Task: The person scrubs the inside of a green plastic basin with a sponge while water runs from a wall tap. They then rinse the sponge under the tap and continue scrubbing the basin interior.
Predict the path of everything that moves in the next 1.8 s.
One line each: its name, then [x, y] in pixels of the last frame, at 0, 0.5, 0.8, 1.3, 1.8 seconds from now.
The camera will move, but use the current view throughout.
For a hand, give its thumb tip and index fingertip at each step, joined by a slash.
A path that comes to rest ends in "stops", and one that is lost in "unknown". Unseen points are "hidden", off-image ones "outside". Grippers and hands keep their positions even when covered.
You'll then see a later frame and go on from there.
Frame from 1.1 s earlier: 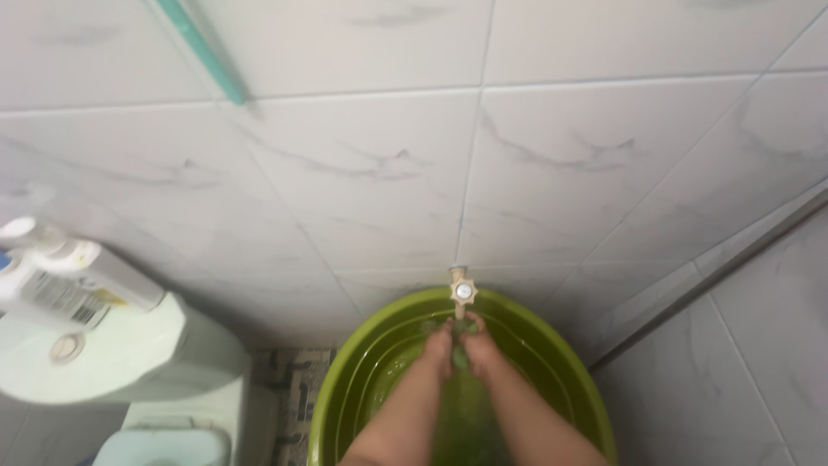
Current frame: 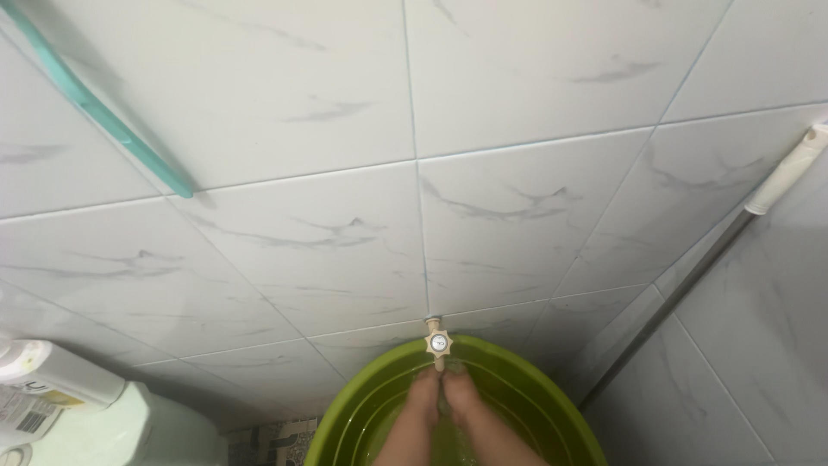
left hand: [437, 361]/[447, 363] [425, 376]/[440, 382] [434, 364]/[432, 363] [440, 358]/[445, 360] [422, 374]/[410, 377]

